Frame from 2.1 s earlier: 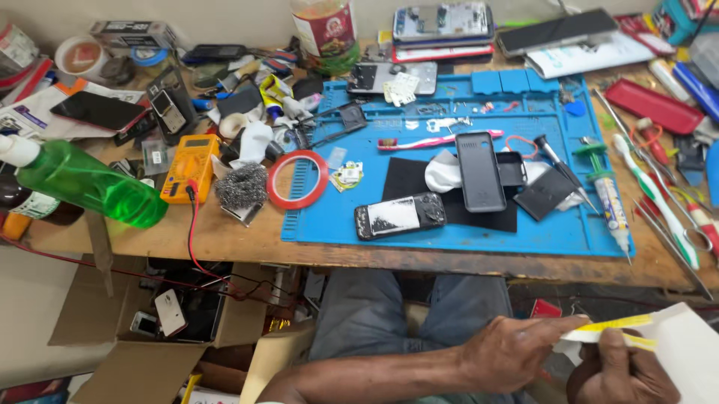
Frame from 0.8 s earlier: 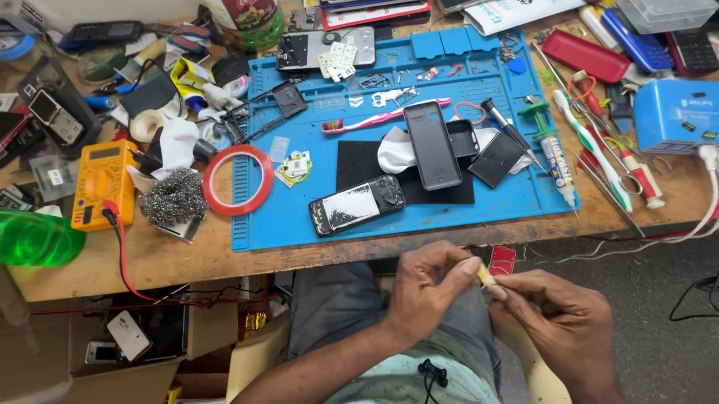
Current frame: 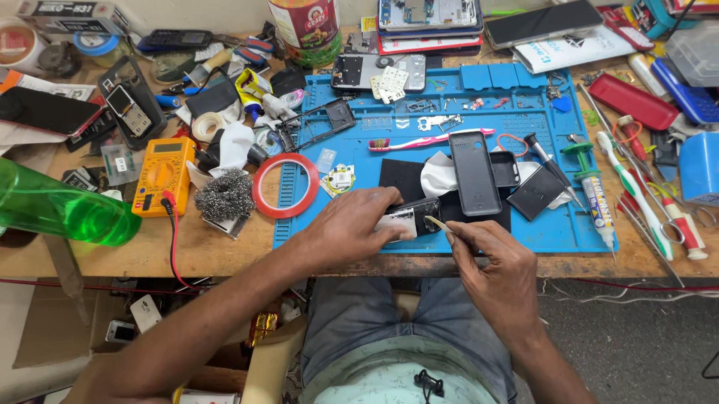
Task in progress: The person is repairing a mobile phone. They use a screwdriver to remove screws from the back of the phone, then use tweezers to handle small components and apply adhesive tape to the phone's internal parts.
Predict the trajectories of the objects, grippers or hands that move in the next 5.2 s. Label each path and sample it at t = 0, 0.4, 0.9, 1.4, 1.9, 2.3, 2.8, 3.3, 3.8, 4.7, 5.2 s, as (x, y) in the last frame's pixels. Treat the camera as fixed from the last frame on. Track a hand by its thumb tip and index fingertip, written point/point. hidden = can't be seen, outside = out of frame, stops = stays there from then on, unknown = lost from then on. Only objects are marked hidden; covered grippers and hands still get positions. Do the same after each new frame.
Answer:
opened black phone with white patch: (404, 221) (407, 211) (401, 207) stops
yellow adhesive tape strip: (438, 224) (432, 198) (416, 196) (413, 198) (410, 203) (405, 205) (400, 202) (396, 198) (394, 198) stops
left hand: (407, 237)/(398, 204) (414, 210)/(416, 189) (406, 207)/(407, 189) (407, 215)/(402, 187) (412, 222)/(401, 188) (401, 219)/(404, 193) (377, 207)/(403, 190) (368, 204)/(400, 187) (363, 205)/(400, 187) (391, 218)/(398, 188) (396, 217)/(396, 189)
right hand: (452, 237)/(450, 220) (454, 213)/(453, 196) (435, 211)/(428, 192) (431, 210)/(426, 193) (417, 206)/(423, 197) (418, 206)/(418, 198) (420, 209)/(415, 196) (415, 204)/(414, 191) (410, 208)/(405, 196) (412, 207)/(406, 196) (403, 206)/(405, 195)

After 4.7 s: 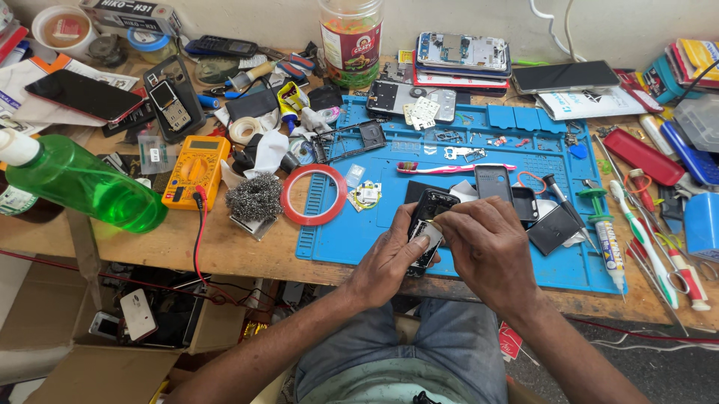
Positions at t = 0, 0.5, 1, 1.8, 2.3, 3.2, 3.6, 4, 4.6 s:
opened black phone with white patch: (427, 231) (424, 229) (424, 230) (413, 230) (412, 230) (417, 226) (418, 226) stops
yellow adhesive tape strip: (429, 222) (424, 222) (429, 221) (459, 231) (438, 219) (439, 222) (435, 220) (435, 221) (440, 228)
left hand: (423, 235)/(430, 209) (427, 236)/(427, 210) (427, 235)/(426, 208) (403, 265)/(421, 213) (395, 268)/(414, 214) (397, 265)/(430, 211) (400, 266)/(431, 211) (401, 266)/(431, 206) (438, 237)/(437, 213)
right hand: (444, 228)/(441, 217) (433, 226)/(437, 215) (432, 224)/(436, 215) (467, 239)/(469, 231) (448, 233)/(448, 219) (449, 234)/(450, 223) (440, 231)/(439, 216) (439, 234)/(438, 219) (456, 238)/(459, 218)

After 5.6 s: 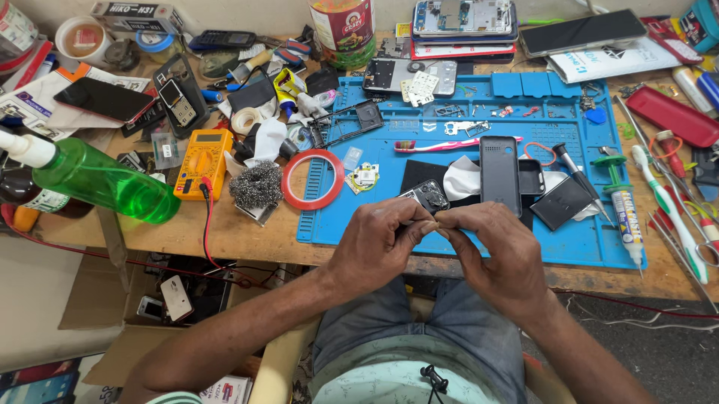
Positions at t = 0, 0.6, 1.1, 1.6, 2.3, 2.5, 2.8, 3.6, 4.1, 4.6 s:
yellow adhesive tape strip: (433, 224) (434, 216) (437, 238) (414, 231) (404, 226) (390, 203) (411, 221) (422, 232) (380, 231) (398, 222)
long steel scissors: (668, 185) (668, 185) (668, 185) (668, 185) (668, 185) (668, 185) (668, 185) (668, 185) (668, 185) (687, 190)
left hand: (432, 226)/(426, 228) (429, 218)/(428, 217) (417, 241)/(427, 229) (418, 233)/(420, 221) (402, 217)/(408, 226) (380, 204)/(395, 199) (400, 218)/(405, 221) (407, 237)/(412, 226) (377, 235)/(380, 230) (394, 227)/(394, 219)
right hand: (446, 234)/(444, 220) (448, 224)/(445, 208) (446, 235)/(433, 237) (439, 233)/(437, 221) (422, 279)/(431, 271) (424, 326)/(411, 309) (437, 292)/(431, 273) (435, 240)/(430, 223) (682, 225)/(691, 199) outside/(714, 214)

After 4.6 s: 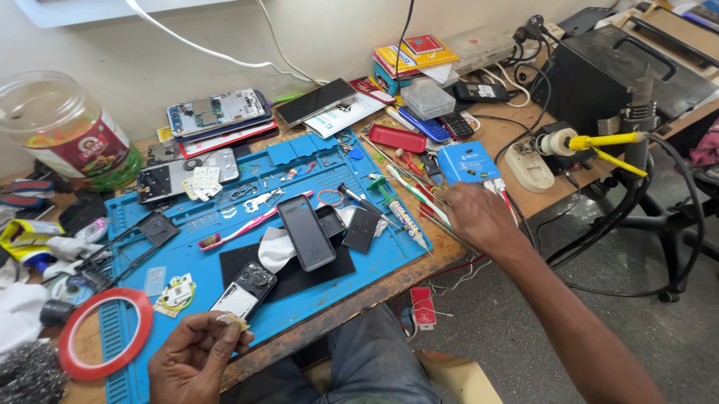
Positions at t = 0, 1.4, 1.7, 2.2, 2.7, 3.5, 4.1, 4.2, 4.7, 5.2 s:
yellow adhesive tape strip: (234, 321) (329, 323) (309, 311) (281, 305) (291, 303) (300, 302) (306, 301) (308, 301) (309, 304) (317, 310)
long steel scissors: (425, 185) (331, 330) (323, 328) (350, 341) (347, 354) (351, 351) (347, 349) (347, 352) (345, 358) (350, 361)
left hand: (231, 330)/(228, 321) (320, 324)/(330, 314) (295, 318)/(308, 312) (274, 308)/(280, 303) (287, 312)/(285, 301) (298, 308)/(298, 282) (304, 309)/(305, 281) (305, 310)/(306, 282) (303, 310)/(308, 285) (311, 315)/(315, 292)
right hand: (451, 206)/(443, 195) (362, 339)/(346, 326) (357, 343)/(329, 345) (361, 397)/(358, 362) outside/(357, 371) outside/(378, 383) outside/(370, 395) outside/(368, 398) outside/(365, 403) outside

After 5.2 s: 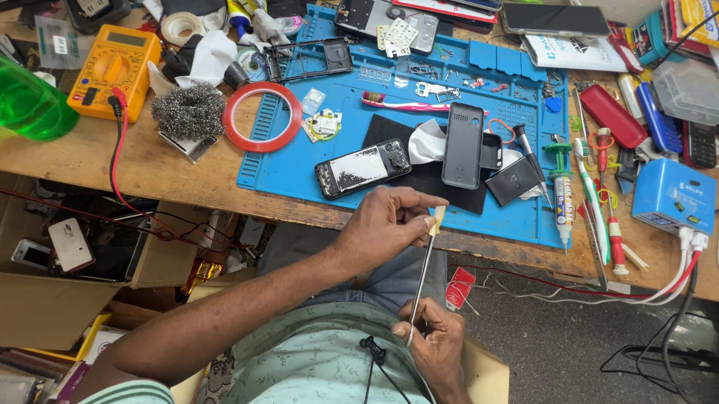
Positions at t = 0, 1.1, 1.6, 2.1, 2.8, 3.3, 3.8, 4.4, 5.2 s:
yellow adhesive tape strip: (437, 220) (435, 226) (437, 230) (441, 234) (440, 230) (434, 232) (432, 233) (430, 237) (423, 251)
long steel scissors: (422, 282) (423, 288) (423, 291) (426, 292) (425, 289) (422, 290) (419, 291) (420, 293) (625, 222)
left hand: (432, 221)/(445, 204) (434, 216)/(425, 228) (436, 221)/(429, 232) (433, 226)/(427, 232) (435, 224)/(426, 233) (435, 221)/(424, 229) (434, 221)/(423, 232) (432, 226)/(423, 237) (418, 238)/(422, 235)
right hand: (391, 321)/(405, 320) (391, 331)/(409, 330) (391, 331)/(406, 332) (396, 332)/(409, 331) (393, 332)/(406, 329) (390, 334)/(406, 329) (389, 332)/(404, 334) (391, 333)/(409, 336) (609, 222)/(643, 219)

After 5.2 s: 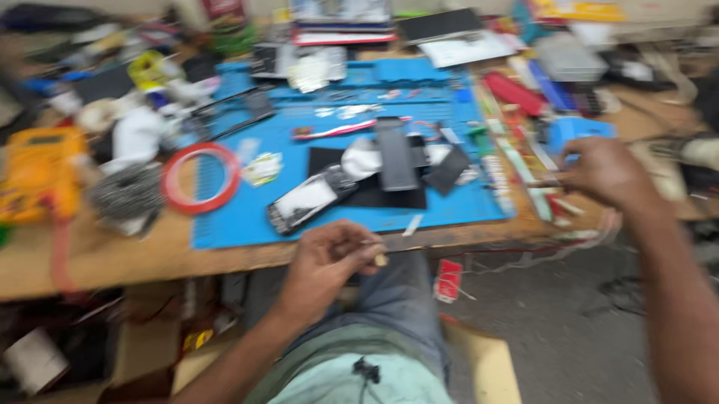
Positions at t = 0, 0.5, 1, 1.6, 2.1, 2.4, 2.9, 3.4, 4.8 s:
opened black phone with white patch: (309, 200) (309, 200) (309, 200) (320, 198) (317, 195) (315, 196) (315, 198) (313, 174) (313, 186)
yellow adhesive tape strip: (380, 258) (370, 308) (349, 219) (351, 192) (343, 179) (336, 185) (343, 190) (319, 180) (304, 175)
long steel scissors: (550, 180) (507, 141) stops
left hand: (372, 248)/(375, 244) (359, 306)/(347, 299) outside/(406, 348) (323, 222)/(319, 177) (327, 215)/(318, 174) (326, 217)/(313, 171) (317, 223)/(303, 179) (319, 180)/(309, 146) (288, 172)/(321, 185)
right hand: (536, 183)/(562, 173) (381, 312)/(390, 276) (360, 227)/(361, 222) (364, 202)/(361, 193) (356, 190)/(351, 174) (342, 191)/(354, 195) (354, 197)/(356, 194) (339, 186)/(336, 171) (351, 202)/(316, 166)

